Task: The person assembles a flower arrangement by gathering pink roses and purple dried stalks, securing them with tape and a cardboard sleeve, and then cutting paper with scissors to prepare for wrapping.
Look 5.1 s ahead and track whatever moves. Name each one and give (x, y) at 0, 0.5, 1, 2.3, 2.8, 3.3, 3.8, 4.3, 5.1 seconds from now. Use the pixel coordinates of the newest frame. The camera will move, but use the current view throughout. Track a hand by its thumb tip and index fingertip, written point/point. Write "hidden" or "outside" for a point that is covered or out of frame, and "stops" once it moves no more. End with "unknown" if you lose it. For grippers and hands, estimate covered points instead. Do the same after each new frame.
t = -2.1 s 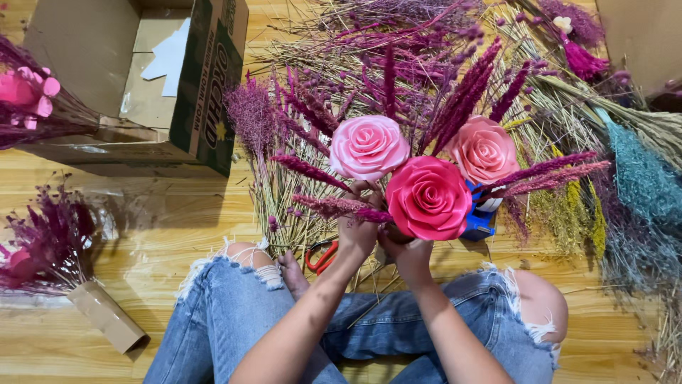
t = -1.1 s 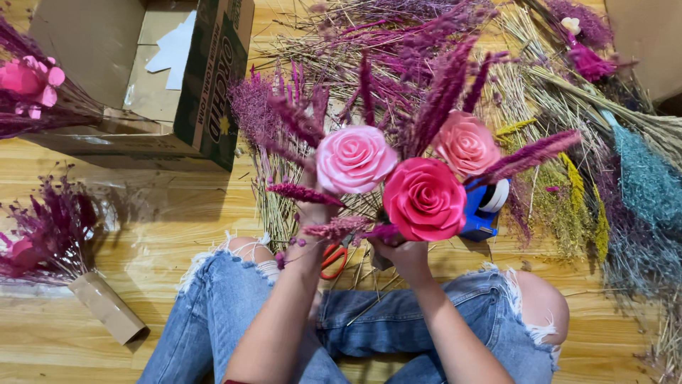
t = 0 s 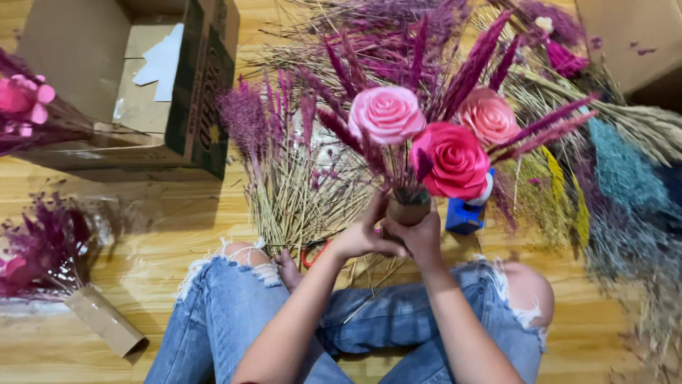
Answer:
pink rose bouquet in cardboard sleeve: (418, 155) (412, 153) (416, 163) (496, 159) (551, 199) (550, 206) (578, 193) (580, 193) (634, 248)
left hand: (402, 269)/(388, 190) (416, 244)/(401, 198) (418, 246)/(407, 227) (456, 238)/(455, 214) (514, 252)/(512, 241) (517, 255)/(509, 252) (524, 252)/(521, 244) (535, 267)/(534, 256) (573, 314)/(566, 299)
right hand: (380, 230)/(408, 201) (400, 215)/(409, 191) (401, 232)/(405, 215) (452, 221)/(465, 214) (499, 259)/(501, 263) (465, 209)/(479, 203) (550, 271)/(548, 269) (502, 239)/(505, 219) (487, 217)/(482, 213)

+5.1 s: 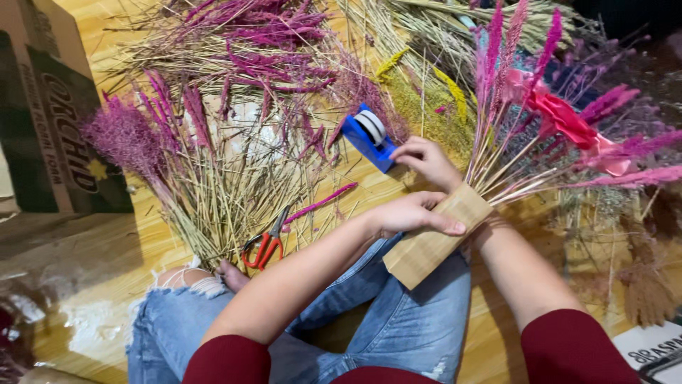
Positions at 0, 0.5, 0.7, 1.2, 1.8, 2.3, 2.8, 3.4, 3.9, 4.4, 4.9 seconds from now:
pink rose bouquet in cardboard sleeve: (507, 155) (458, 146) (439, 133) (389, 99) (338, 102) (449, 130) (453, 128) (470, 122) (502, 132) (488, 141) (453, 141)
left hand: (468, 233)/(468, 218) (436, 224)/(432, 208) (411, 215)/(409, 197) (371, 193)/(359, 171) (326, 171)/(328, 185) (430, 192)/(427, 190) (432, 189)/(426, 189) (445, 195)/(440, 189) (467, 217)/(465, 206) (466, 220)/(461, 211) (421, 219)/(417, 203)
right hand: (388, 163)/(383, 160) (390, 167)/(384, 166) (394, 172)/(393, 169) (433, 198)/(433, 199) (297, 175)/(309, 171) (361, 139)/(370, 138) (381, 141)/(393, 147) (448, 180)/(447, 184) (418, 171)/(415, 148) (399, 171)/(391, 158) (395, 169)/(390, 170)

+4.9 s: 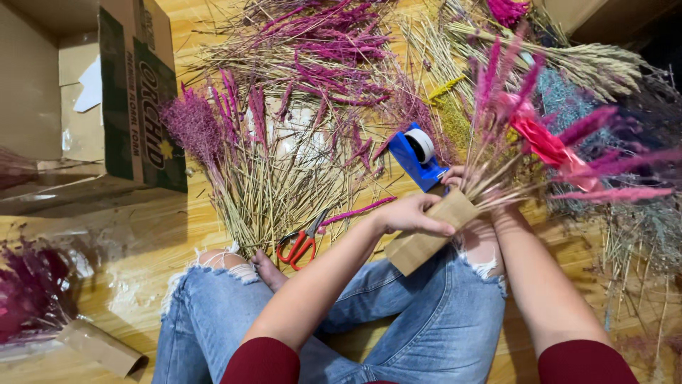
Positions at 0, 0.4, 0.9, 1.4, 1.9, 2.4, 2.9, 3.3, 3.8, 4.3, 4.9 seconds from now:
pink rose bouquet in cardboard sleeve: (501, 165) (466, 137) (382, 120) (291, 120) (264, 135) (296, 141) (276, 135) (261, 131) (279, 132) (312, 143) (266, 126)
thin purple dried sprig: hidden hidden hidden hidden hidden hidden (383, 152) (397, 118) (423, 106) (429, 124) (439, 102)
left hand: (459, 236)/(455, 221) (423, 226)/(421, 204) (374, 216)/(362, 191) (312, 194)/(289, 182) (296, 191)/(292, 183) (319, 201)/(314, 191) (308, 191)/(300, 181) (291, 190)/(280, 185) (300, 200)/(294, 189) (328, 206)/(317, 186) (290, 198)/(280, 182)
right hand: (435, 187)/(429, 187) (462, 212)/(469, 204) (346, 189)/(360, 197) (325, 179)/(318, 177) (345, 150)/(349, 147) (376, 138)/(380, 137) (379, 140)/(383, 136) (389, 120)/(397, 120) (427, 95)/(423, 94) (428, 133)/(429, 115) (439, 100)/(443, 82)

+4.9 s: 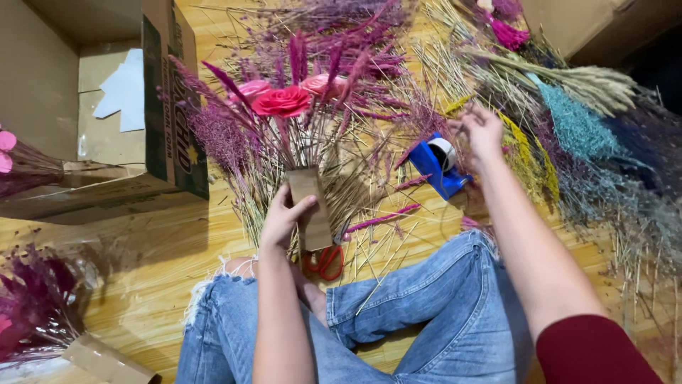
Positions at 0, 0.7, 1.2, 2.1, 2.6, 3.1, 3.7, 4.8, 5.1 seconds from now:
pink rose bouquet in cardboard sleeve: (293, 135) (329, 157) (322, 161) stops
orange-handled scissors: (325, 259) (325, 259) (325, 259) (325, 259) (325, 259) (325, 259) (321, 275) (352, 238) (374, 220)
thin purple dried sprig: (460, 115) (456, 140) (455, 129) (450, 133) (461, 138) (414, 151) (409, 158) (406, 148) (404, 150)
left hand: (319, 204)/(306, 190) (350, 211)/(324, 195) (392, 161)/(380, 149) (476, 4)/(476, 20) (391, 98)/(388, 98) (310, 267)/(300, 265) (315, 284)/(301, 275) (356, 252)/(343, 248) (379, 234)/(363, 233)
right hand: (461, 113)/(464, 97) (459, 139)/(463, 125) (452, 136)/(456, 123) (444, 144)/(451, 132) (468, 132)/(472, 128) (419, 153)/(424, 144) (404, 167)/(404, 158) (401, 157)/(403, 151) (402, 157)/(404, 151)

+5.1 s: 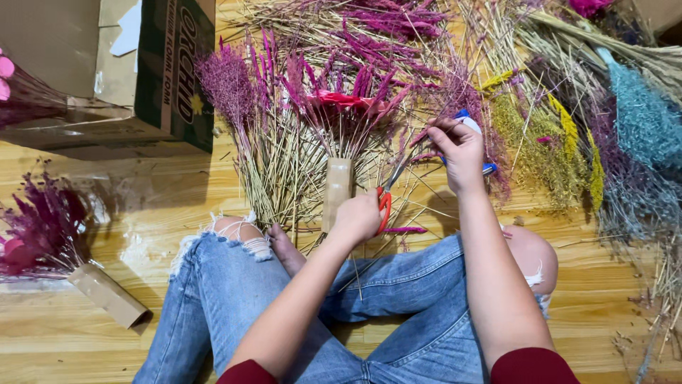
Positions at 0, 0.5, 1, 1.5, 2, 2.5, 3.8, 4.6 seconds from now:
orange-handled scissors: (386, 199) (387, 202) (380, 216) (383, 225) (318, 184) (320, 176) (373, 213) (304, 178)
thin purple dried sprig: (433, 126) (425, 135) (433, 127) (440, 131) (441, 126) (364, 139) (398, 155) (360, 130)
left hand: (391, 215)/(375, 211) (390, 215)/(380, 217) (380, 233)/(365, 224) (379, 238)/(373, 235) (339, 202)/(324, 191) (354, 187)/(334, 180) (364, 231)/(358, 222) (334, 193)/(310, 187)
right hand: (429, 134)/(433, 127) (419, 141)/(422, 136) (430, 132)/(432, 127) (434, 135)/(435, 129) (436, 138)/(446, 124) (356, 155)/(360, 143) (391, 165)/(397, 159) (351, 131)/(358, 128)

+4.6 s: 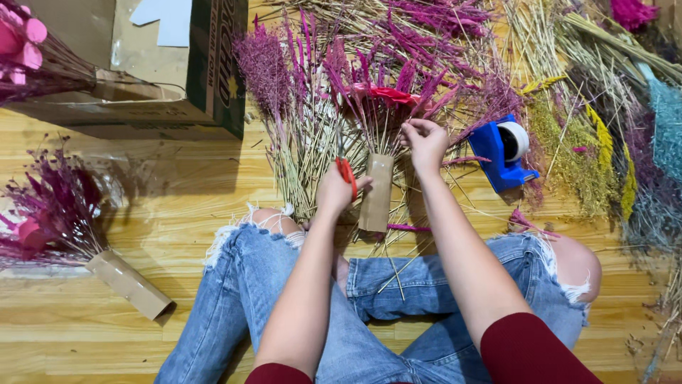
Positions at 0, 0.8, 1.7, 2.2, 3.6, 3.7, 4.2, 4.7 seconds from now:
pink rose bouquet in cardboard sleeve: (383, 128) (381, 128) (383, 128) (387, 121) (367, 88) (368, 89) (371, 89) (363, 77)
orange-handled scissors: (344, 169) (354, 171) (358, 170) (347, 174) (330, 163) (330, 162) (332, 164) (326, 161)
thin purple dried sprig: hidden hidden hidden (444, 150) (484, 122) (481, 114) (544, 19) outside
left hand: (377, 186)/(348, 177) (379, 193)/(355, 184) (382, 191)/(356, 180) (383, 197)/(358, 185) (364, 174)/(341, 162) (363, 175)/(340, 163) (371, 178)/(346, 164) (359, 168)/(340, 159)
right hand: (402, 123)/(407, 121) (391, 138)/(398, 133) (391, 142)/(407, 137) (437, 143)/(435, 148) (480, 120)/(482, 122) (481, 111)/(482, 114) (556, 2)/(551, 1) outside

